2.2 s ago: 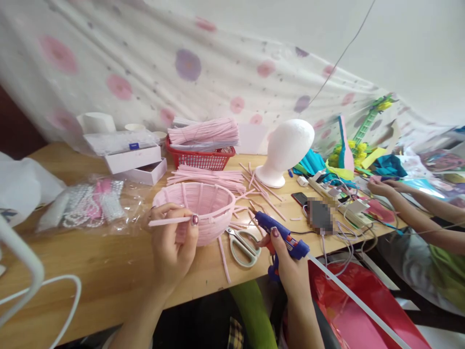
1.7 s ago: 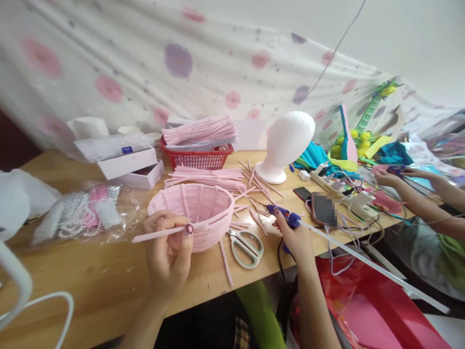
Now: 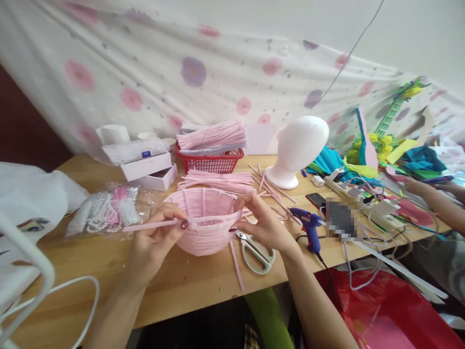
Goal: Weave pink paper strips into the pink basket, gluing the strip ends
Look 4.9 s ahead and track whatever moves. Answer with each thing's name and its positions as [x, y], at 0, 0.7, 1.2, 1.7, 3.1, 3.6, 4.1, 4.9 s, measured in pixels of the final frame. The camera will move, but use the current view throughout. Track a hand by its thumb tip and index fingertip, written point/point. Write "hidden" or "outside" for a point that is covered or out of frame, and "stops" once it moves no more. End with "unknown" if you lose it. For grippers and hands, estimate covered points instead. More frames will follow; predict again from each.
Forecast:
pink woven basket: [203, 219] [206, 225] [202, 224] [205, 224] [207, 225] [206, 226] [212, 231] [200, 221]
pink paper strip: [177, 223] [190, 223] [189, 226] [196, 221] [202, 233] [200, 241] [211, 257] hidden
left hand: [184, 220]/[184, 222] [165, 235]/[175, 215] [169, 235]/[176, 218] [160, 225]/[182, 222] [169, 224]/[191, 234] [171, 235]/[184, 243] [188, 249]/[194, 259] [200, 249]/[206, 254]
right hand: [232, 221]/[238, 211] [230, 226]/[233, 213] [225, 230]/[227, 218] [228, 230]/[229, 219] [233, 234]/[236, 231] [237, 237]/[238, 238] [246, 246]/[246, 238] [233, 263]/[245, 230]

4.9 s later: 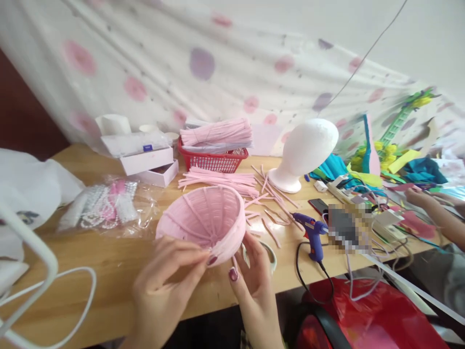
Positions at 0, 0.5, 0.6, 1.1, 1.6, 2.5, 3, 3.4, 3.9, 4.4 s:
pink woven basket: [202, 223] [211, 229] [212, 230] [206, 238] [206, 237] [206, 261] [195, 267] [191, 269] stops
left hand: [201, 254]/[208, 260] [225, 270]/[230, 252] [227, 274]/[233, 254] [236, 288]/[232, 251] [179, 199]/[183, 188] [165, 227]/[167, 225] [172, 245]/[161, 227] [171, 255]/[161, 244] [169, 255]/[156, 244] [181, 256]/[149, 232]
right hand: [234, 269]/[248, 235] [237, 256]/[250, 221] [235, 253]/[249, 221] [247, 244]/[247, 218] [243, 228]/[239, 208] [242, 228]/[244, 228] [236, 252]/[241, 251] [232, 261]/[239, 265] [233, 260]/[243, 262] [229, 263]/[235, 268]

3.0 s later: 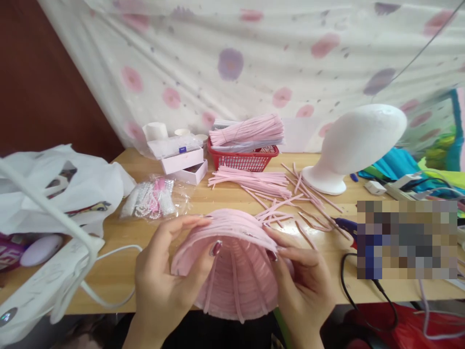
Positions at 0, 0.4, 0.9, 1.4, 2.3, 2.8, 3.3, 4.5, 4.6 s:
pink woven basket: [229, 264] [226, 264] [227, 264] [225, 264] [224, 249] [225, 248] [226, 248] [234, 249] [235, 248]
left hand: [208, 239]/[198, 222] [207, 249]/[199, 237] [205, 248]/[194, 237] [217, 251]/[190, 226] [216, 241]/[200, 230] [219, 242]/[200, 232] [224, 241]/[202, 234] [214, 236]/[214, 236] [215, 233]/[214, 233]
right hand: [269, 255]/[276, 254] [265, 263]/[275, 269] [267, 262]/[279, 266] [263, 265]/[271, 271] [257, 258]/[262, 259] [257, 259]/[263, 258] [259, 259]/[264, 259] [269, 243]/[274, 245] [269, 242]/[275, 244]

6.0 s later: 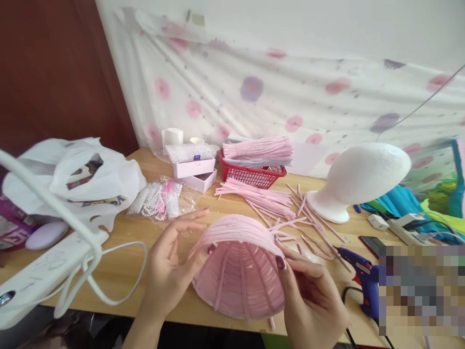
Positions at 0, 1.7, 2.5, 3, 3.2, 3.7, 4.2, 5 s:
pink woven basket: [239, 267] [200, 255] [230, 263] [235, 266] stops
left hand: [208, 241]/[202, 227] [174, 235]/[180, 210] [206, 231]/[215, 204] [209, 235]/[225, 208] stops
right hand: [278, 260]/[281, 265] [300, 243]/[302, 251] [269, 228]/[265, 232] [271, 219]/[267, 225] [270, 219]/[271, 225] [277, 221]/[276, 234] [277, 219]/[273, 229] [275, 221]/[270, 228]

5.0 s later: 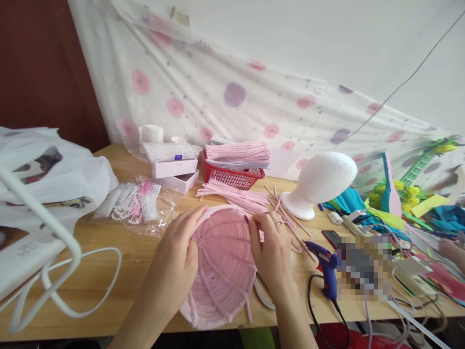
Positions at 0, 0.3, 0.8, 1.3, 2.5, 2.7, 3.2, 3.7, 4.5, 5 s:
pink woven basket: [218, 266] [217, 266] [217, 266] [216, 267] [216, 263] [212, 260] [186, 237] [177, 218] [181, 220] [130, 198]
left hand: [187, 235]/[205, 208] [187, 235]/[206, 208] [186, 236]/[205, 209] [185, 235]/[204, 209] [185, 235]/[200, 208] [183, 232]/[196, 206] [155, 222]/[166, 203] [137, 210]/[141, 188] [145, 217]/[155, 192] [100, 202]/[77, 176]
right hand: [254, 219]/[249, 227] [251, 221]/[250, 235] [255, 221]/[248, 229] [255, 222]/[246, 230] [276, 220]/[271, 238] [282, 228]/[277, 238] [286, 240]/[284, 247] [287, 262]/[294, 286] [319, 220]/[304, 240] [276, 232]/[280, 227]

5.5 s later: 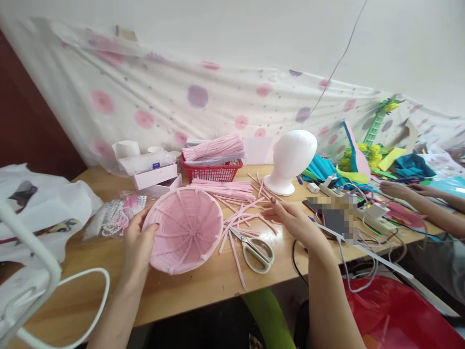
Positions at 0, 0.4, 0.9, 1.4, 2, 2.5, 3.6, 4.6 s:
pink woven basket: [183, 230] [177, 227] [183, 228] [199, 246] [199, 254] [207, 244] [207, 253] [207, 253]
left hand: [157, 219]/[156, 202] [164, 216]/[158, 201] [206, 246]/[218, 238] [174, 230]/[183, 225] [171, 218]/[176, 214] [186, 225]/[187, 203] [192, 241]/[199, 222] [194, 226]/[196, 221]
right hand: [269, 198]/[261, 209] [282, 193]/[258, 199] [261, 205]/[259, 221] [228, 226]/[225, 231] [232, 227]/[229, 230] [240, 220]/[233, 214] [229, 220]/[219, 220] [227, 220]/[216, 223]

